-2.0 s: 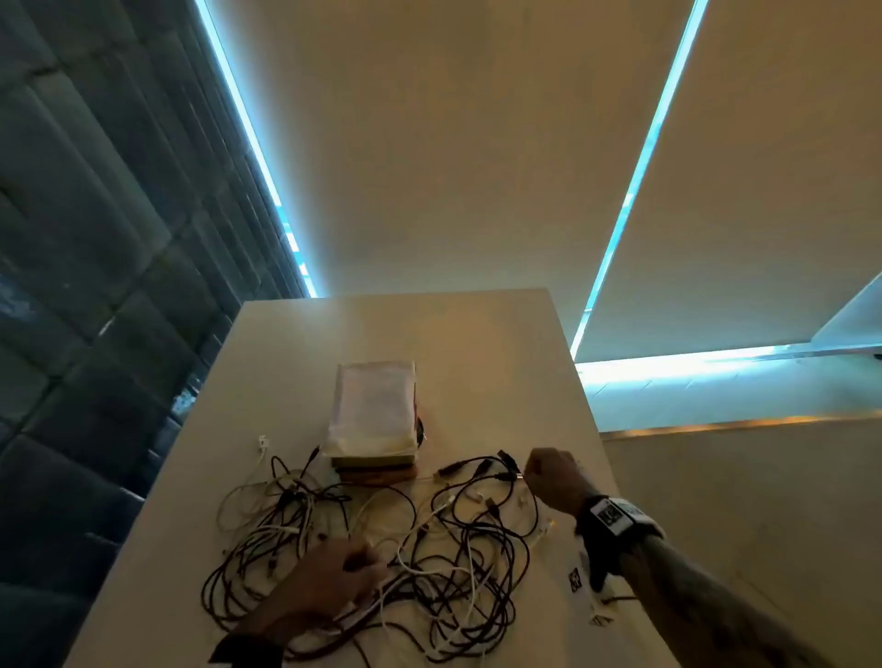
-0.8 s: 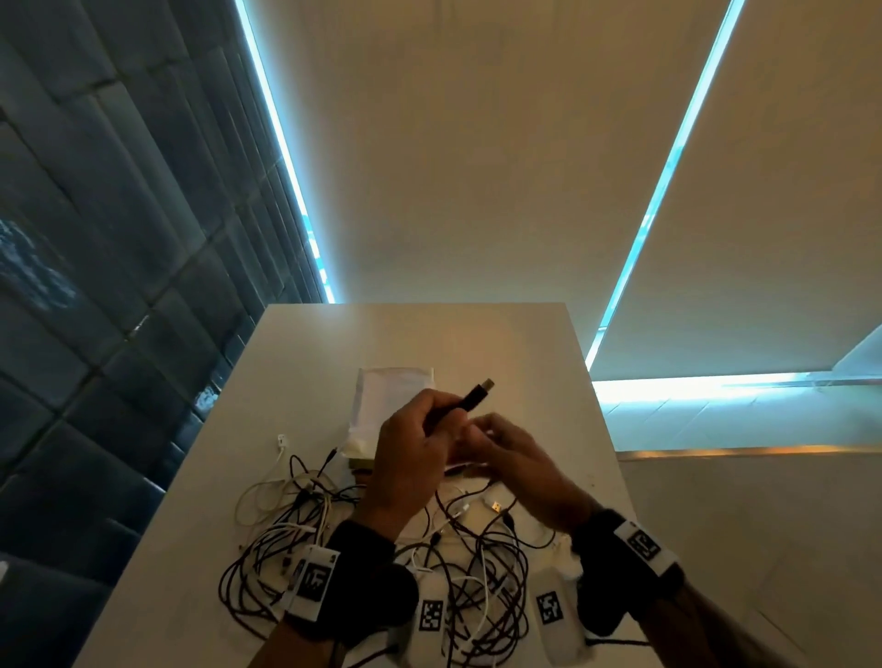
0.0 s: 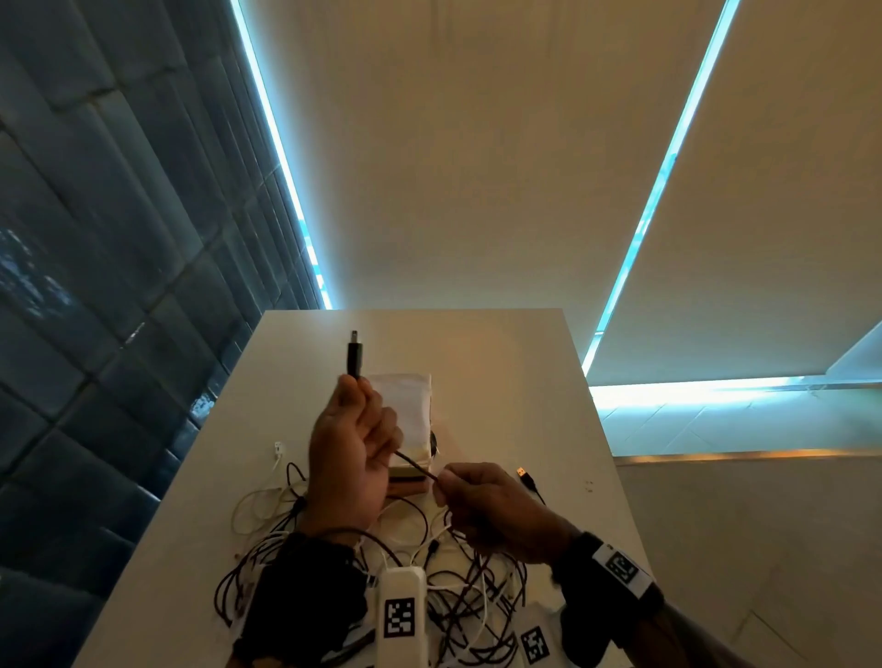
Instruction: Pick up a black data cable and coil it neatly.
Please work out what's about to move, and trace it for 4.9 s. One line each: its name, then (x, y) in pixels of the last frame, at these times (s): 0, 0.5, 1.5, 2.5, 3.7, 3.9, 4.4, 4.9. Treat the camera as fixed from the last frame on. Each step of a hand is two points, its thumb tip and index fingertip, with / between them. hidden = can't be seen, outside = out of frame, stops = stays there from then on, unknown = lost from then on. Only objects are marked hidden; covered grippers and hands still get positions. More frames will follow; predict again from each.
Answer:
black USB data cable: (402, 457) (336, 437) (369, 448) (345, 441) (360, 454) (347, 441) (341, 435) (314, 432)
left hand: (351, 375)/(371, 391) (304, 362)/(327, 380) (331, 357)/(349, 389) (305, 390)/(320, 409) (308, 382)/(320, 405) (323, 387)/(343, 416) (298, 383)/(317, 403) (261, 377)/(277, 401)
right hand: (442, 469)/(439, 496) (449, 480)/(448, 506) (425, 477)/(440, 506) (379, 500)/(377, 520) (431, 385)/(417, 409) (368, 412)/(362, 431) (390, 480)/(392, 512) (404, 492)/(403, 519)

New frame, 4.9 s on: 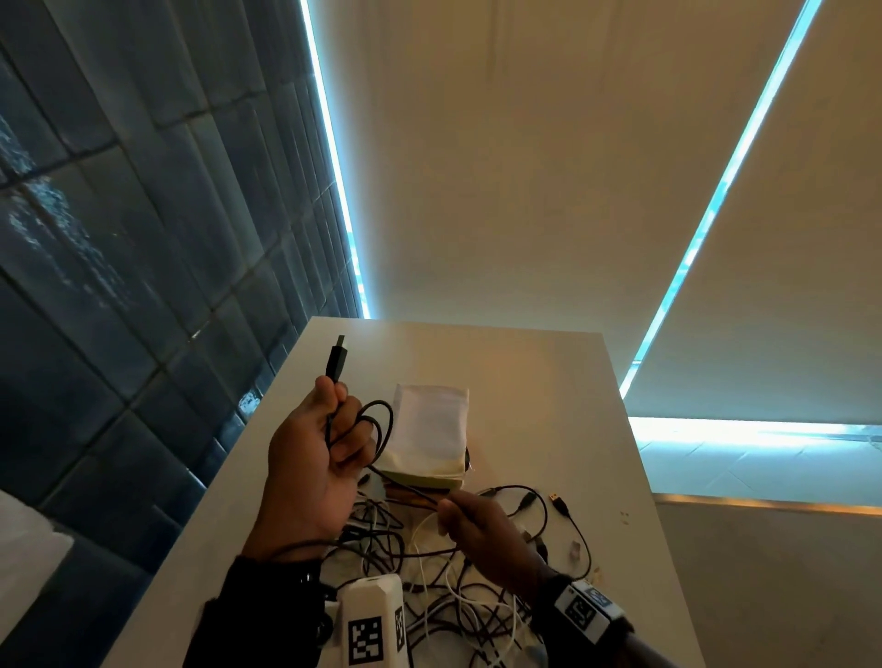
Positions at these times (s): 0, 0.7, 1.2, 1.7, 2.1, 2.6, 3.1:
black USB data cable: (362, 434) (377, 443) (375, 436) (352, 435) (348, 443) (364, 457) (385, 446)
left hand: (328, 376)/(341, 400) (362, 407)/(373, 428) (341, 390)/(358, 407) (313, 391)/(323, 402) (321, 387)/(335, 403) (357, 404)/(385, 423) (362, 400)/(380, 416)
right hand: (443, 501)/(441, 527) (417, 405)/(415, 418) (400, 452)/(414, 494) (436, 490)/(441, 522) (454, 460)/(449, 486) (384, 445)/(380, 469) (378, 491)/(385, 498)

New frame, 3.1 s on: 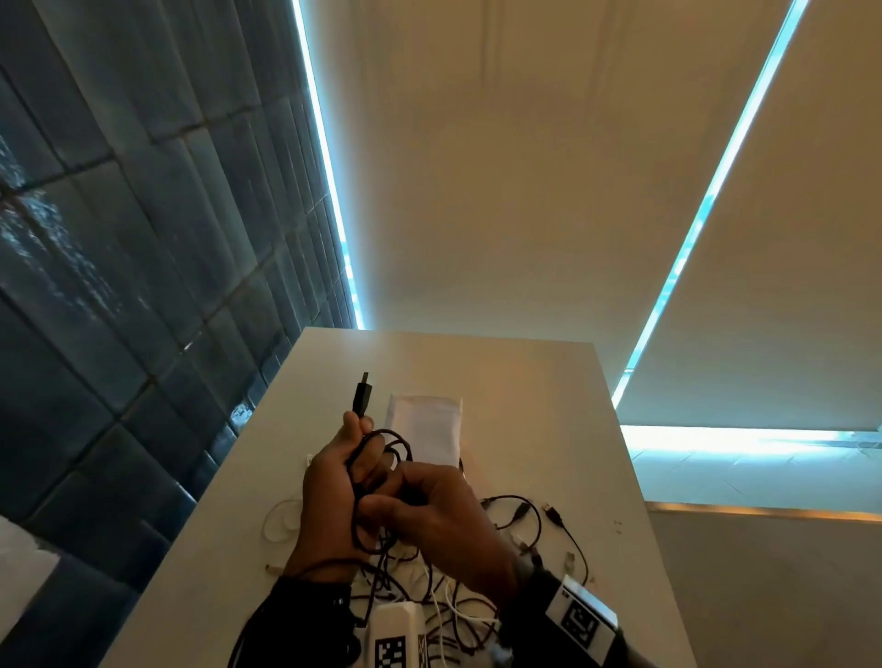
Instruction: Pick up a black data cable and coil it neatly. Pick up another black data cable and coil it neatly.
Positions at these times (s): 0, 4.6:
black USB data cable: (378, 457) (445, 480)
left hand: (355, 411)/(373, 427) (410, 387)/(428, 400)
right hand: (371, 503)/(378, 510) (646, 583)/(658, 613)

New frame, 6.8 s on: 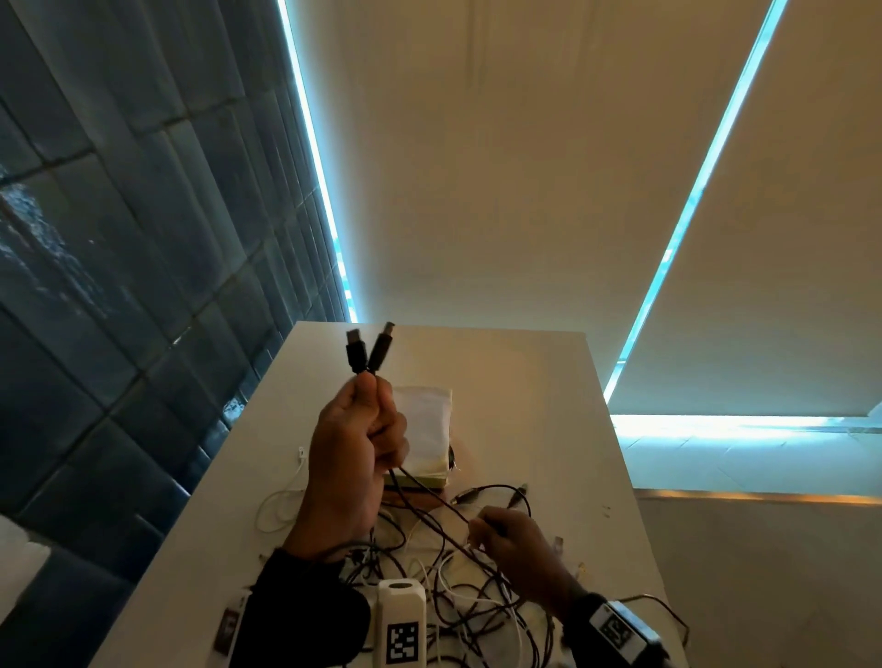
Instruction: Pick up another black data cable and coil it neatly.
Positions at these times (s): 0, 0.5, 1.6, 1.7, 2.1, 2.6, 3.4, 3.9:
black USB data cable: (400, 475) (411, 471) (377, 461) (371, 462) (373, 477) (395, 467) (387, 469) (373, 469)
left hand: (369, 376)/(390, 407) (399, 417)/(415, 451) (341, 395)/(360, 431) (335, 399)/(353, 431) (352, 424)/(366, 449) (367, 415)/(384, 443) (356, 421)/(371, 446) (354, 430)/(369, 450)
right hand: (471, 521)/(473, 546) (468, 446)/(465, 459) (450, 514)/(448, 540) (455, 523)/(453, 550) (474, 460)/(471, 471) (425, 505)/(432, 513) (448, 521)/(451, 548) (422, 453)/(422, 462)

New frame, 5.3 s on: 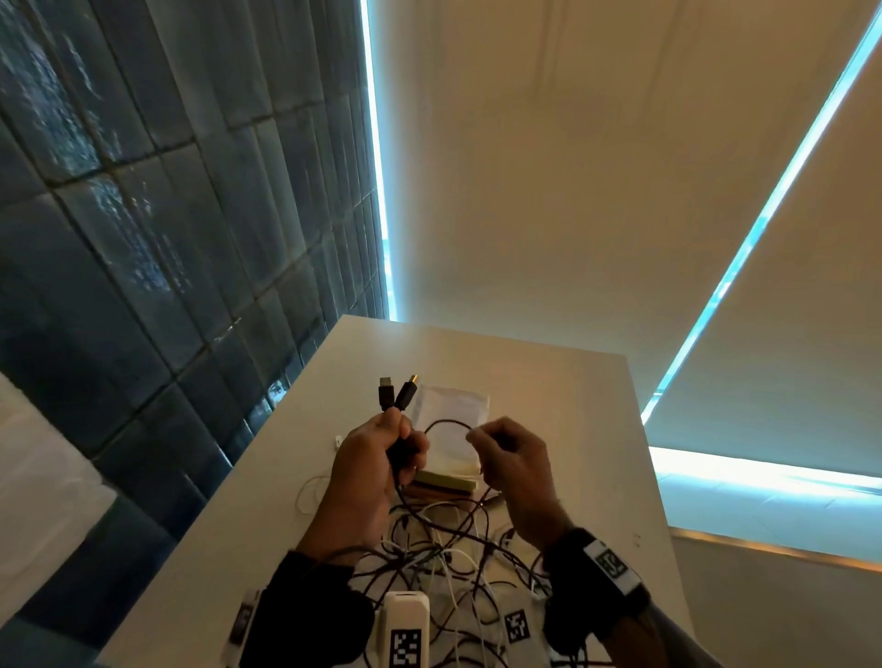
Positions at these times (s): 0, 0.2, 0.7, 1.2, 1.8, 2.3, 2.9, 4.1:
black USB data cable: (408, 457) (405, 457) (422, 446) (393, 445) (394, 447) (402, 428) (386, 438) (390, 441)
left hand: (392, 412)/(406, 434) (394, 410)/(411, 433) (401, 397)/(413, 427) (380, 399)/(390, 427) (379, 403)/(397, 424) (383, 383)/(394, 410) (371, 391)/(386, 418) (363, 396)/(378, 426)
right hand: (472, 433)/(471, 445) (442, 446)/(444, 452) (452, 503)/(450, 520) (443, 529)/(438, 546) (441, 422)/(440, 436) (437, 484)/(438, 502) (447, 476)/(445, 492) (435, 501)/(436, 521)

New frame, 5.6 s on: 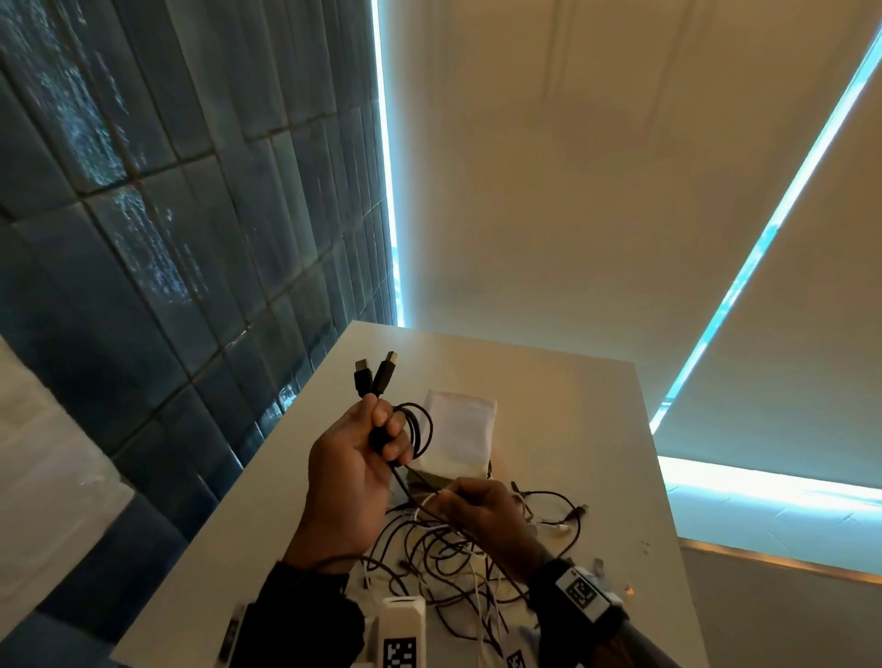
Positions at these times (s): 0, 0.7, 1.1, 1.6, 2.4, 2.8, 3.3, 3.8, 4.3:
black USB data cable: (400, 437) (370, 448) (385, 449) (390, 432) (378, 446) (395, 452) (403, 433) (389, 413) (409, 456)
left hand: (370, 398)/(382, 425) (346, 406)/(362, 429) (372, 408)/(390, 427) (362, 395)/(374, 421) (361, 402)/(373, 426) (383, 415)/(398, 433) (375, 400)/(386, 423) (362, 380)/(375, 408) (398, 419)/(408, 440)
right hand: (439, 490)/(437, 509) (449, 448)/(451, 460) (405, 454)/(411, 461) (429, 475)/(435, 495) (456, 460)/(450, 472) (422, 464)/(423, 470) (438, 483)/(441, 505) (446, 503)/(450, 530) (461, 437)/(463, 448)

